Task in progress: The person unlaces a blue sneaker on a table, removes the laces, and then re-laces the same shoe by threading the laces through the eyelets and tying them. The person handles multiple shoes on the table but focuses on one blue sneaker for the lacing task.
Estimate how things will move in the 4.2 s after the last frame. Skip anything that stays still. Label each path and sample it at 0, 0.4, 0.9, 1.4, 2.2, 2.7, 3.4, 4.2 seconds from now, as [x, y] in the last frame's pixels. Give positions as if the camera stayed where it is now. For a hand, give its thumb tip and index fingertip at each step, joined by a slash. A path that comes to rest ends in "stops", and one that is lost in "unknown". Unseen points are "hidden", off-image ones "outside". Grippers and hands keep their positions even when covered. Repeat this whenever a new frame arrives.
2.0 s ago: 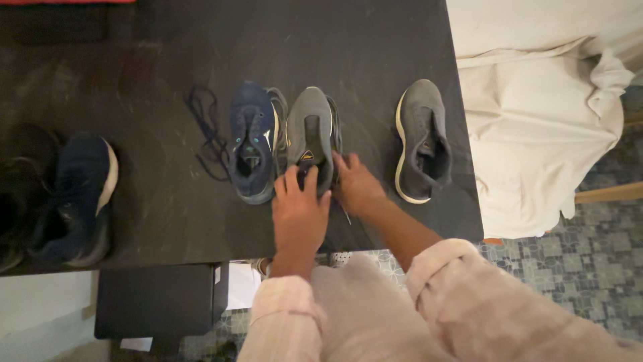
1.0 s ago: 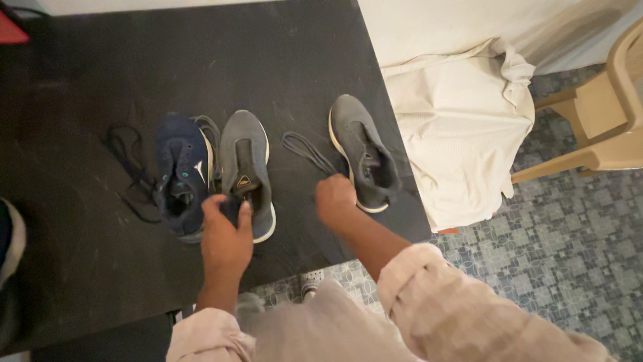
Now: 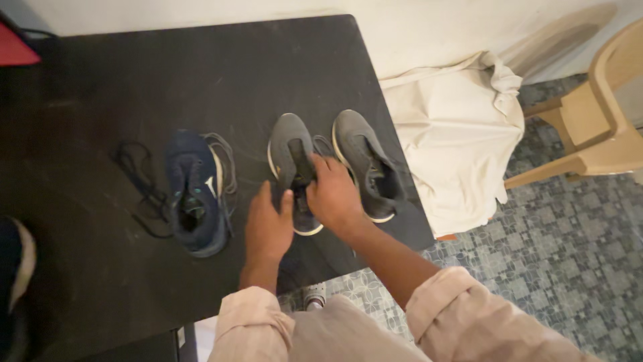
grey sneaker: [293, 166] [302, 181] stops
grey shoelace: [226, 171] [212, 178] [221, 179] [224, 177] [223, 178] [216, 176] [260, 153] [263, 183]
blue sneaker without laces: [197, 193] [184, 190] [168, 194] [172, 205] [177, 198] [168, 195] [171, 204] [171, 204]
left hand: [289, 195]/[266, 181] [217, 242]/[213, 211] [199, 242]/[200, 216] [255, 210]/[236, 187] [221, 230]/[224, 221] [204, 225]/[192, 209] [287, 189]/[273, 165] [235, 173]/[231, 163]
right hand: [311, 184]/[312, 155] [236, 229]/[226, 200] [256, 243]/[244, 211] [284, 255]/[282, 221] [253, 216]/[258, 177] [250, 203]/[243, 185] [272, 160]/[274, 146] [270, 174]/[275, 158]

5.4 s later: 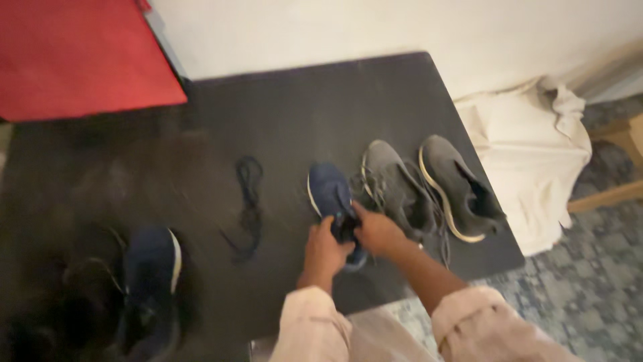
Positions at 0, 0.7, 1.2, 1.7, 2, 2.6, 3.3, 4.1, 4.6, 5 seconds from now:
blue sneaker without laces: [337, 211] [340, 209] [348, 217] stops
navy shoelace: [248, 206] [248, 206] [232, 202] [254, 208] [284, 216] [298, 202] [290, 205] stops
blue sneaker with laces: [151, 292] [151, 292] [151, 292] [151, 292] [151, 292] [151, 292] [151, 292] [132, 291] [200, 266] [235, 249]
navy shoelace threaded in sneaker: hidden hidden hidden hidden hidden hidden [136, 297] [167, 280] [187, 270] [226, 247]
left hand: [352, 246]/[331, 218] [283, 221]/[266, 208] [229, 250]/[215, 230] [262, 245]/[256, 225] [293, 258]/[292, 234] [303, 230]/[303, 221] [220, 267]/[215, 256] [127, 315]/[119, 297] [194, 282]/[186, 258] [221, 258]/[222, 239]
right hand: [358, 233]/[356, 201] [334, 198]/[333, 180] [260, 235]/[260, 198] [272, 252]/[264, 245] [314, 248]/[311, 241] [307, 231]/[312, 222] [272, 246]/[273, 230] [177, 287]/[189, 266] [212, 277]/[216, 248] [252, 258]/[257, 236]

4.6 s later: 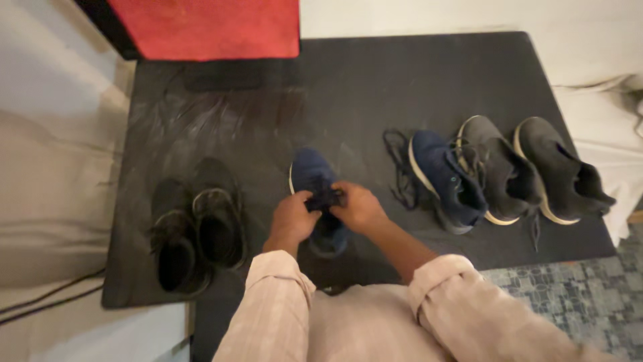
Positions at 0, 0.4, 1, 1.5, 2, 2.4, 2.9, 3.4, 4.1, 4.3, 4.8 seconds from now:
blue sneaker with laces: [318, 201] [345, 192] [352, 194] [354, 197] [354, 196] [357, 193] [357, 193] [358, 195] [352, 196] [354, 199] [357, 200]
navy shoelace threaded in sneaker: [321, 197] [350, 184] [360, 183] [363, 182] [362, 187] [369, 185] [371, 189] [374, 188] [369, 172] [383, 154] [410, 124]
left hand: [318, 212]/[309, 192] [337, 196]/[336, 181] [346, 190]/[346, 181] [347, 194]/[338, 166] [360, 204]/[356, 189] [364, 199]/[360, 190] [365, 195]/[360, 185] [364, 204]/[359, 193] [358, 202]/[354, 192] [364, 206]/[358, 192] [361, 199]/[357, 192]
right hand: [334, 210]/[335, 186] [365, 199]/[367, 182] [374, 184]/[369, 177] [375, 187]/[371, 178] [370, 193]/[365, 182] [372, 183]/[368, 177] [373, 183]/[371, 182] [380, 175]/[376, 177] [382, 147]/[376, 151] [393, 108]/[386, 114] [439, 51]/[428, 58]

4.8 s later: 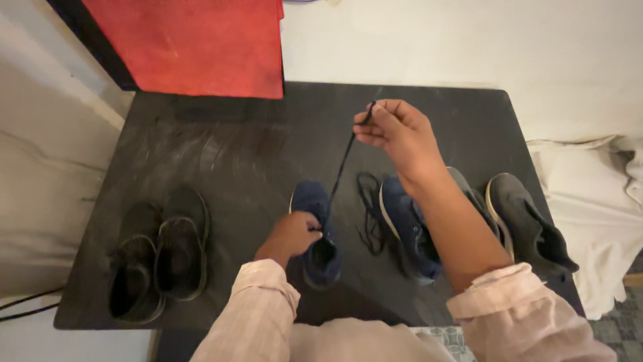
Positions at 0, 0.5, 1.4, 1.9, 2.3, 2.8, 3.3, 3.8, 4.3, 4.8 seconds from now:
blue sneaker with laces: [315, 233] [313, 233] [315, 231] [312, 228] [312, 229] [313, 226] [306, 227] stops
navy shoelace threaded in sneaker: [342, 169] [346, 175] [332, 214] [337, 203] [330, 185] [315, 210] [316, 213] [319, 210] [325, 204] [322, 213]
left hand: [318, 233]/[316, 225] [315, 240]/[314, 232] [308, 226]/[305, 225] [311, 226]/[307, 222] [311, 221]/[302, 216] [311, 213]/[308, 204] [308, 214]/[305, 217] [301, 199]/[302, 205] [279, 169]/[287, 177] [230, 142]/[235, 143]
right hand: [378, 104]/[369, 109] [369, 118]/[374, 106] [344, 215]/[342, 210] [358, 163]/[352, 166] [350, 134]/[346, 129] [319, 223]/[320, 214] [325, 214]/[327, 218] [338, 202]/[335, 204] [351, 169]/[347, 181] [376, 182]/[385, 180]

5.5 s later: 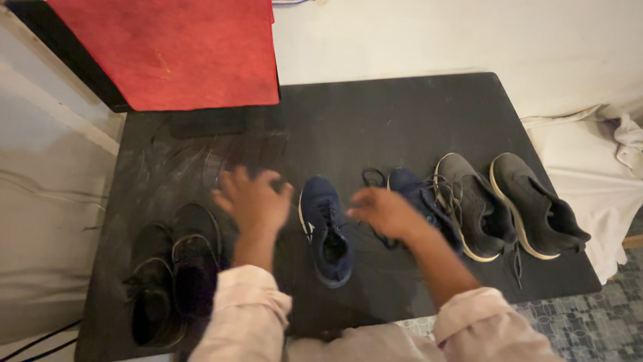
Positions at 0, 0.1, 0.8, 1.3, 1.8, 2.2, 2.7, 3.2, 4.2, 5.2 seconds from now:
navy shoelace threaded in sneaker: [334, 218] [328, 215] [333, 221] [328, 220] [332, 222] [333, 216] [331, 219] [335, 217] [349, 213] [343, 214]
left hand: [288, 187]/[275, 178] [311, 207]/[301, 195] [317, 228]/[318, 225] [319, 227]/[317, 225] [318, 227]/[319, 226] [324, 222]/[321, 222] stops
right hand: [351, 214]/[356, 200] [340, 224]/[338, 212] [350, 237]/[346, 222] [340, 239]/[333, 228] [337, 232]/[340, 222] [341, 229]/[334, 208] [331, 230]/[333, 222] [343, 223]/[345, 220] [364, 206]/[363, 204] [354, 208]/[353, 209]

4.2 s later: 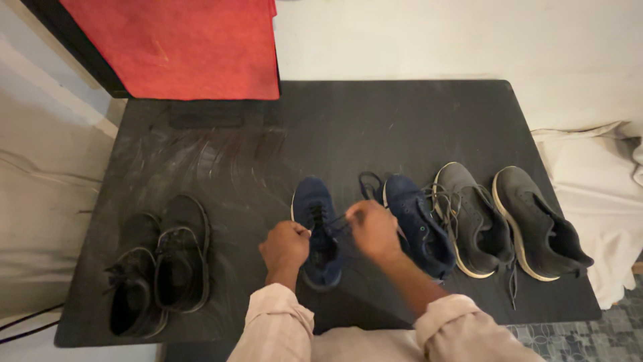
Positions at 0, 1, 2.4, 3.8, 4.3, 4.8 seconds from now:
blue sneaker with laces: [316, 232] [316, 232] [315, 229] [316, 239] [328, 228] [328, 227]
navy shoelace threaded in sneaker: [336, 223] [329, 224] [347, 207] [338, 223] [357, 208] [365, 189]
left hand: [309, 231]/[306, 235] [310, 231]/[306, 231] [310, 229]/[307, 229] [290, 211]/[273, 228] [329, 239]/[314, 215] [329, 252]/[313, 226]
right hand: [352, 217]/[352, 214] [340, 219]/[340, 219] [374, 170]/[366, 182] [351, 211]/[362, 210] [377, 199]/[378, 189] [389, 146]/[398, 154]

